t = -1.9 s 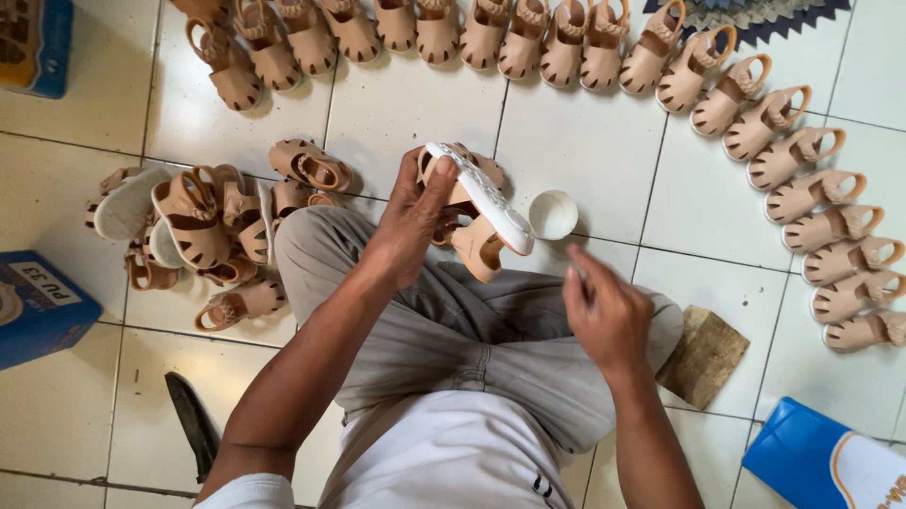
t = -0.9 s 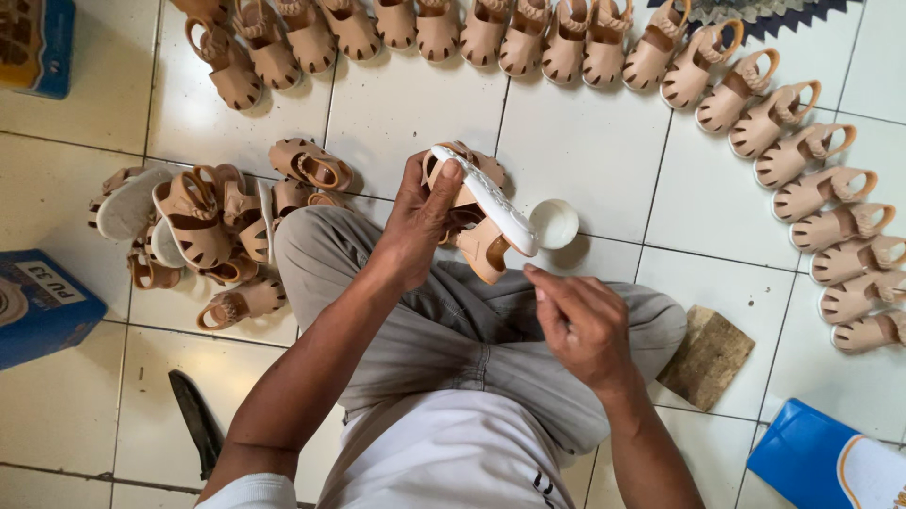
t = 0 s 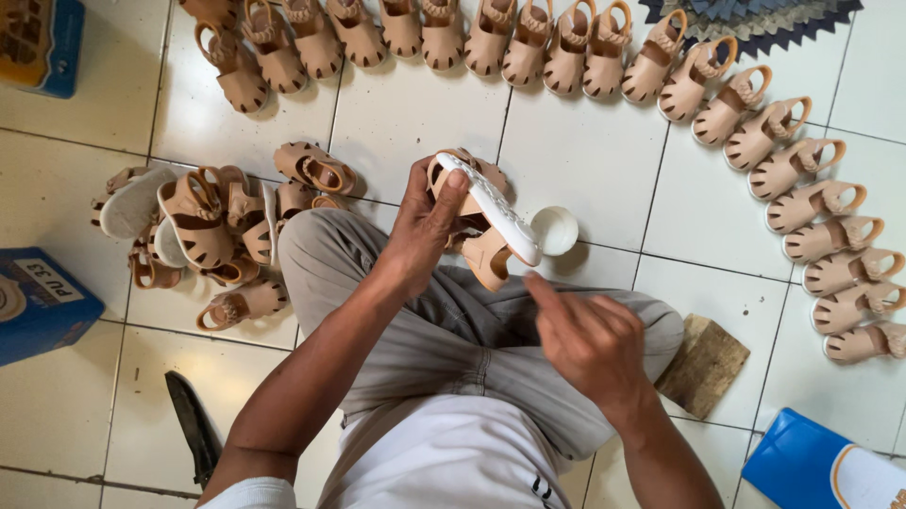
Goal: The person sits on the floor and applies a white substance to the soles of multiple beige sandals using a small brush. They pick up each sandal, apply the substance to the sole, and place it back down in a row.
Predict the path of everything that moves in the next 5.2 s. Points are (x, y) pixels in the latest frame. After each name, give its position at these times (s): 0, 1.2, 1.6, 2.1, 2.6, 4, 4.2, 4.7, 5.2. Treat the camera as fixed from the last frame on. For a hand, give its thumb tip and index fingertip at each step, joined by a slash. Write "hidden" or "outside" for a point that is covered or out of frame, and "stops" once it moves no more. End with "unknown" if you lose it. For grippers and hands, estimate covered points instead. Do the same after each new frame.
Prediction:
beige sandal with white sole: (484, 221) (490, 226) (492, 232) (510, 247) (531, 270) (605, 285) (606, 282) (676, 306) (767, 388)
brown wooden block: (704, 366) (704, 366) (704, 366) (704, 366) (704, 366) (687, 360) (695, 389) outside (704, 487)
left hand: (456, 172)/(460, 160) (463, 181)/(466, 175) (469, 184)/(470, 178) (457, 211)/(457, 201) (513, 336)/(518, 302) (582, 307)/(593, 270) (586, 305)/(597, 268) (659, 333)/(657, 284) (706, 408)/(705, 369)
right hand: (552, 301)/(538, 278) (532, 293)/(519, 271) (525, 287)/(517, 274) (535, 271)/(580, 224) (563, 250)/(587, 208) (651, 367)/(741, 373) (658, 385)/(742, 415) (696, 437)/(778, 490) (738, 399)/(778, 429)

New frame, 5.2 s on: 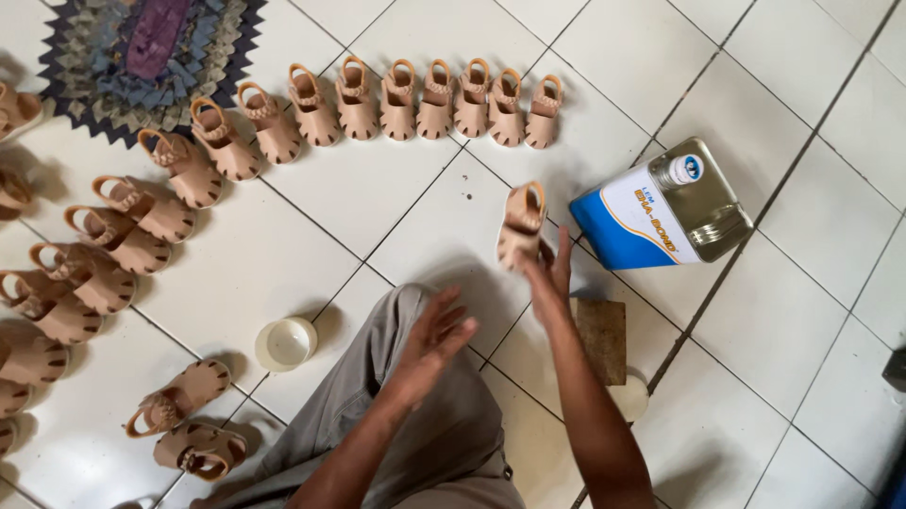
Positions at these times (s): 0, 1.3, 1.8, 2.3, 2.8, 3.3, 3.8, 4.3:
beige sandal with white sole: (521, 226) (563, 181) (545, 184) stops
beige sandal with white sole: (178, 397) (178, 397) (178, 397) (151, 399) (181, 420) (203, 463) (237, 442) (181, 494)
left hand: (469, 324)/(456, 288) (233, 452)/(244, 430) (227, 458)/(227, 439) (188, 507)/(188, 482) (149, 469)/(176, 418) (156, 502)/(199, 443) (257, 487)/(230, 458) outside/(174, 490)
right hand: (515, 258)/(567, 229) (555, 210)/(609, 170) (495, 202)/(527, 159) (178, 385)/(100, 409) (120, 419)/(69, 367) (190, 430)/(160, 358) (238, 382)/(217, 340) (301, 367)/(296, 336)

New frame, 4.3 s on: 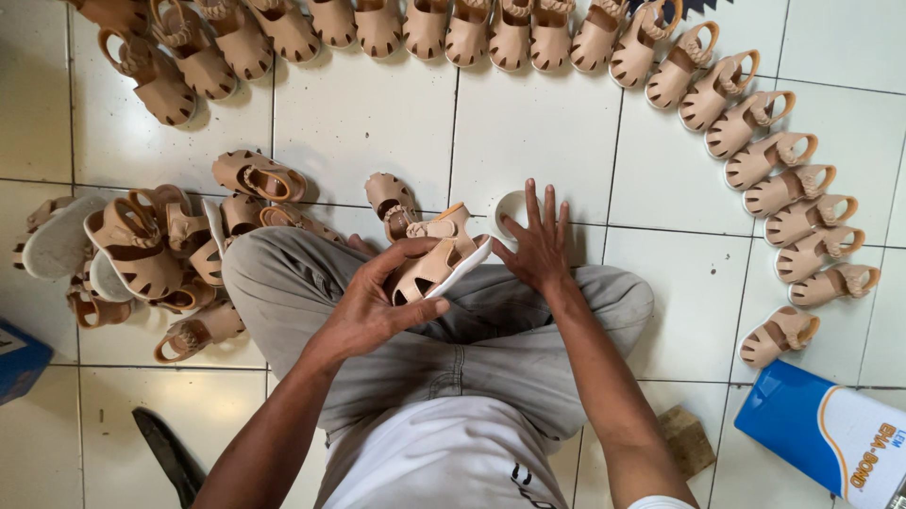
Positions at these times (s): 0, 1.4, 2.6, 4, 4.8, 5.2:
beige sandal with white sole: (439, 259) (471, 334) (466, 339) (450, 291) (437, 303) (461, 270)
left hand: (445, 312)/(440, 252) (467, 397)/(504, 316) (454, 405)/(489, 329) (450, 347)/(470, 276) (391, 272)/(422, 267) (387, 226)/(422, 202)
right hand: (490, 244)/(503, 220) (557, 392)/(519, 309) (581, 377)/(552, 289) (538, 341)/(500, 271) (492, 316)/(501, 254) (513, 269)/(548, 192)

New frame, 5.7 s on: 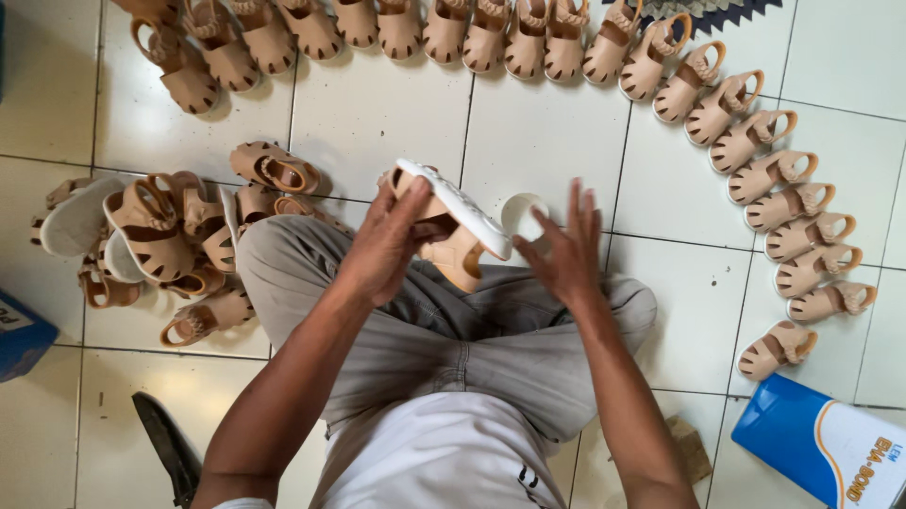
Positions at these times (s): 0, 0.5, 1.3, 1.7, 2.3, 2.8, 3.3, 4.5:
left hand: (420, 184)/(431, 177) (397, 171)/(423, 168) (419, 194)/(436, 177) (427, 201)/(438, 180) (410, 191)/(427, 177) (398, 187)/(423, 173) (411, 186)/(430, 174) (417, 195)/(437, 193)
right hand: (513, 240)/(533, 208) (504, 233)/(520, 240) (512, 287)/(487, 265) (503, 287)/(489, 273) (557, 287)/(541, 265) (507, 237)/(519, 230) (524, 291)/(508, 275) (475, 300)/(500, 274)

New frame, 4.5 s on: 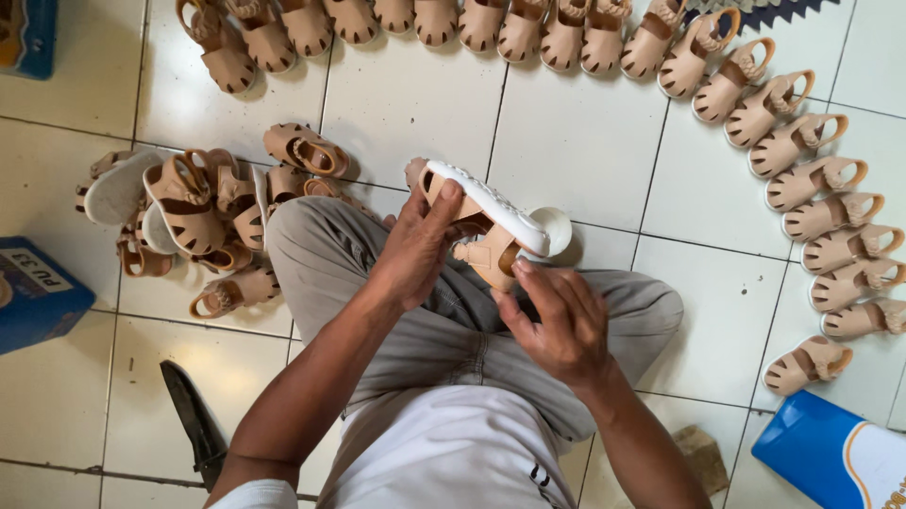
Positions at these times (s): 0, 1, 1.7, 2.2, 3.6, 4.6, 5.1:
beige sandal with white sole: (483, 221) (543, 235) (512, 272) (665, 288) (792, 309) stops
beige sandal with white sole: hidden hidden hidden outside outside outside (483, 160)
left hand: (448, 182)/(467, 182) (528, 300)/(544, 271) (490, 230)/(525, 248) (624, 269)/(618, 252) (533, 91)/(523, 83) outside (474, 133)/(483, 123)
right hand: (500, 291)/(529, 265) (576, 211)/(603, 157) (600, 248)/(655, 188) (655, 298)/(727, 306) (631, 171)/(656, 157) (600, 140)/(636, 124) (600, 134)/(633, 116)

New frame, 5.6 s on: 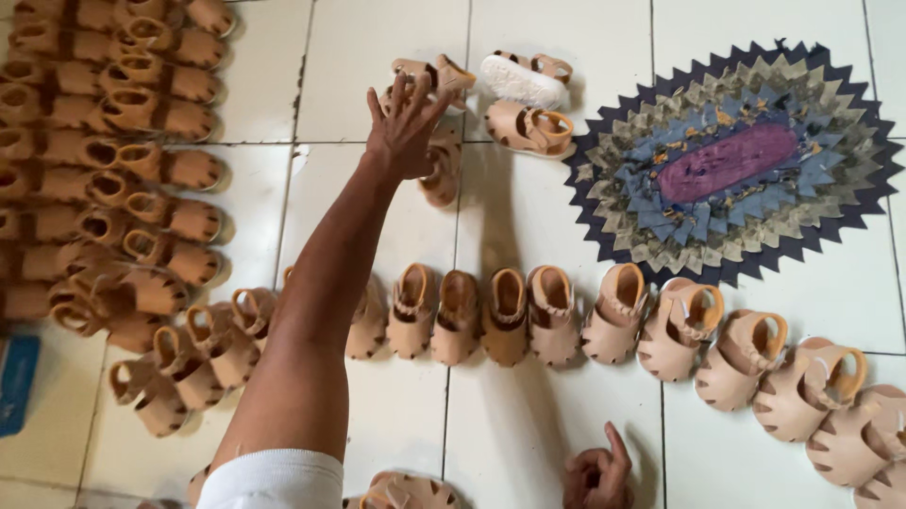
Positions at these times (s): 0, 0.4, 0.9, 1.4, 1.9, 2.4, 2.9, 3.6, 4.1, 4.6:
bunch of three beige sandals: (430, 113) (429, 118) (411, 381) (394, 465) stops
beige sandal with white sole: (527, 78) (527, 78) (527, 78) (527, 78) (528, 81) (501, 167) (314, 462) outside stops
beige sandal with white sole: (529, 129) (529, 129) (529, 129) (529, 129) (532, 138) (487, 241) (333, 502) outside outside outside
left hand: (429, 168)/(454, 82) (432, 145)/(456, 99) (389, 414)/(422, 398) (465, 343)/(476, 299) (543, 138)/(539, 62) (457, 222)/(487, 175) outside/(304, 459) outside outside outside
right hand: (575, 456)/(614, 428) (572, 459)/(615, 433) (547, 446)/(584, 411) (541, 431)/(574, 399) (548, 444)/(593, 405) (552, 432)/(594, 393) (435, 454)/(482, 404) outside outside outside

